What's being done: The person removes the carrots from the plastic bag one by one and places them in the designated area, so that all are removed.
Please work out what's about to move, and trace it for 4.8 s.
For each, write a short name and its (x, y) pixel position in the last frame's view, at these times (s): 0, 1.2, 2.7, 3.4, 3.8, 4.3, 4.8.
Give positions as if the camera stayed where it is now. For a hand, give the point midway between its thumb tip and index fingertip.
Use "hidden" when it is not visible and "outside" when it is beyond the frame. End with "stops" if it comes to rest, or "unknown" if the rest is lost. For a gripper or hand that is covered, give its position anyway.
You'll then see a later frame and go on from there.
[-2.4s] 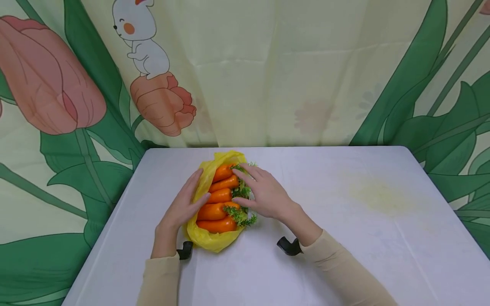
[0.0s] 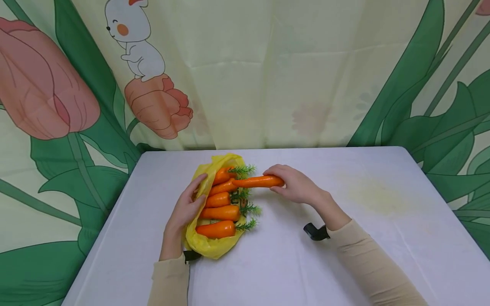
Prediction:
orange carrot with green top: (260, 182) (281, 169) stops
right hand: (270, 184) (291, 170) (287, 165) (235, 193) (225, 208) (224, 213) (226, 217)

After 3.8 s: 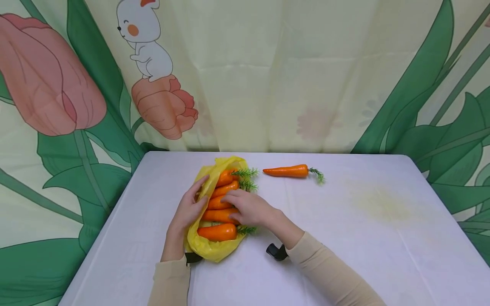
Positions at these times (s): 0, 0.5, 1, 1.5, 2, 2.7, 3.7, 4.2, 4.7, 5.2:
orange carrot with green top: (220, 216) (218, 216) (219, 216) (222, 212) (238, 201) (281, 185) (289, 188) (289, 187) stops
right hand: (227, 210) (226, 215) (228, 219) (234, 214) (256, 200) (293, 185) (301, 187) (302, 189) (301, 185) (297, 186)

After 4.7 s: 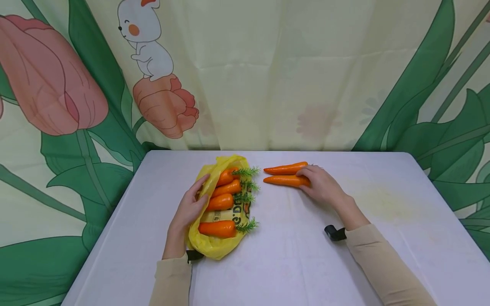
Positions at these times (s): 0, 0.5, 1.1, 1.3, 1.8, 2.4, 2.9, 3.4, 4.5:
orange carrot with green top: (217, 229) (217, 229) (217, 229) (217, 229) (217, 229) (216, 228) (220, 221) (242, 205) (283, 197)
right hand: (302, 183) (298, 184) (259, 193) (245, 198) (220, 217) (217, 231) (229, 222) (256, 206) (293, 196)

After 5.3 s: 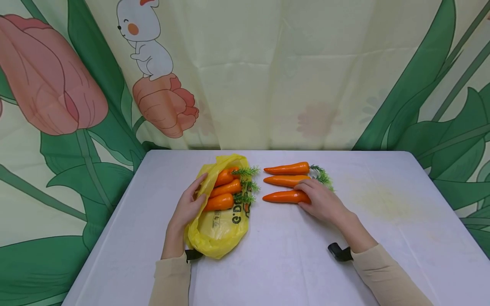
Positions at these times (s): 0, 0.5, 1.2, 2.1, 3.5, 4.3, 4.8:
orange carrot with green top: (220, 202) (220, 202) (220, 202) (216, 205) (268, 203) (288, 209) (289, 210)
right hand: (299, 197) (295, 196) (235, 199) (218, 205) (278, 204) (301, 210) (306, 212)

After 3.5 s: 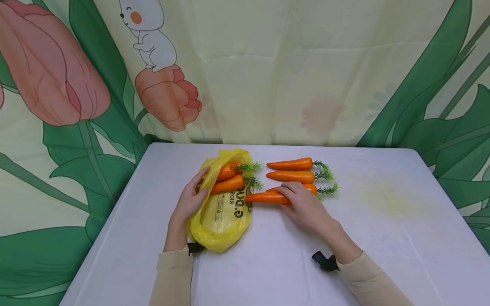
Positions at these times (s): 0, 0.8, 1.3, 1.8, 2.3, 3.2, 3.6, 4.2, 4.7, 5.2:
orange carrot with green top: (271, 198) (291, 204) stops
orange carrot with green top: (227, 184) (227, 184) (227, 184) (227, 184) (227, 184) (227, 184) (227, 184) (224, 187) (222, 193) (221, 198)
right hand: (281, 199) (304, 205) (309, 208) (307, 207) (306, 207) (256, 192) (239, 189) (232, 187) (230, 192) (229, 198)

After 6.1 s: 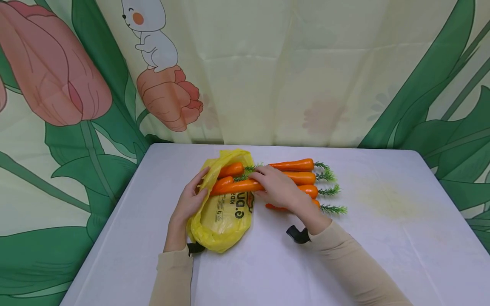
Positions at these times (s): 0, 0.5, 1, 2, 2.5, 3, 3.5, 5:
orange carrot with green top: (237, 186) (283, 168) (314, 161) (351, 165) (352, 168) (353, 169) (354, 170) (357, 171)
right hand: (255, 186) (296, 170) (327, 164) (363, 168) (364, 169) (364, 170) (364, 171) (295, 163)

